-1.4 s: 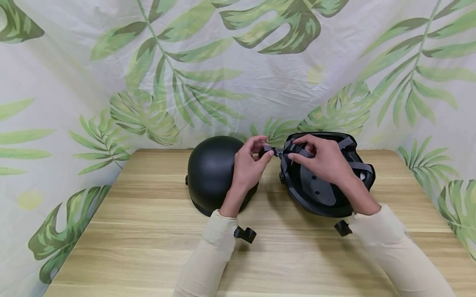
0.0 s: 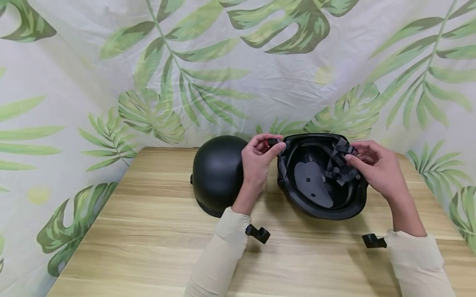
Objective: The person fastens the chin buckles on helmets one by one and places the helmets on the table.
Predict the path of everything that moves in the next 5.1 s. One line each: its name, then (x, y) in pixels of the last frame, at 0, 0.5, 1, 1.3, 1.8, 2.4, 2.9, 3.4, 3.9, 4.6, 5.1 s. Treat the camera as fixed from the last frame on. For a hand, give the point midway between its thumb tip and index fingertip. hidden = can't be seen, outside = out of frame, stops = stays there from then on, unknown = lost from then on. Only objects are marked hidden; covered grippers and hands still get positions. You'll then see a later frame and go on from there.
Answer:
left hand: (271, 140) (285, 145) (297, 153) (302, 159) (299, 161) (302, 163) (304, 163) (306, 165) (304, 165) (299, 170) (298, 173)
right hand: (337, 151) (338, 154) (330, 154) (327, 154) (326, 157) (320, 161) (317, 161) (313, 162) (311, 163) (307, 170) (306, 175)

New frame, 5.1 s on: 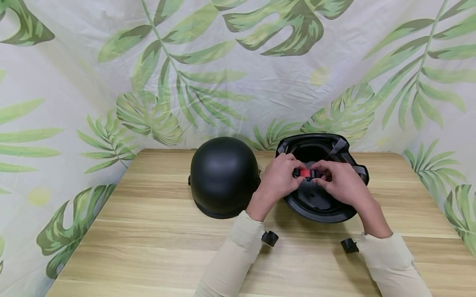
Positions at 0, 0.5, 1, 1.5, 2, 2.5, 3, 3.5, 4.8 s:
left hand: (294, 173) (294, 175) (295, 166) (279, 153) (274, 159) (275, 159) (276, 160) (276, 159) (274, 164)
right hand: (303, 175) (302, 177) (305, 173) (331, 166) (340, 163) (341, 166) (341, 165) (346, 163) (349, 164)

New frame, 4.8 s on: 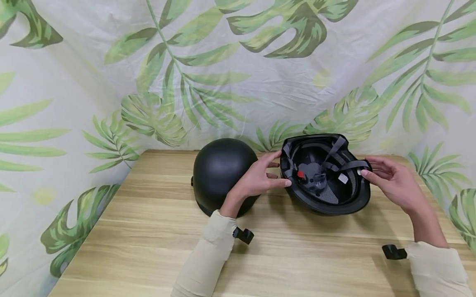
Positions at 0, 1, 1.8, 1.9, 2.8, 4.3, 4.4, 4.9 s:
black helmet: (326, 174) (316, 170) (314, 173) (314, 173) (309, 173) (305, 176) stops
right hand: (353, 166) (340, 172) (336, 178) (336, 178) (329, 184) (322, 193) stops

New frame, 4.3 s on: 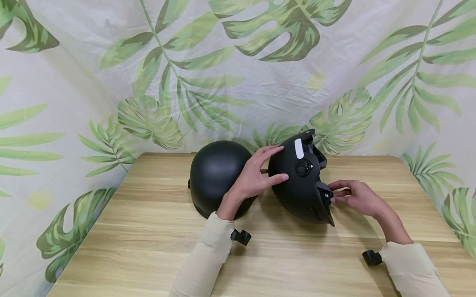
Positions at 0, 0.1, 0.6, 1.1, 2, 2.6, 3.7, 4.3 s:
black helmet: (300, 177) (300, 177) (300, 177) (299, 177) (300, 178) (301, 178) (305, 176) (310, 175)
right hand: (318, 193) (318, 193) (317, 195) (314, 175) (304, 165) (301, 164) (311, 156) (325, 149)

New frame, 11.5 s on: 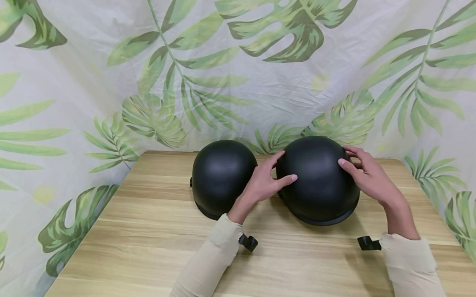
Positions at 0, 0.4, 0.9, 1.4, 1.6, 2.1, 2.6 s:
black helmet: (318, 180) (314, 179) (313, 180) (310, 187) stops
right hand: (331, 153) (329, 154) (329, 156) (322, 163) stops

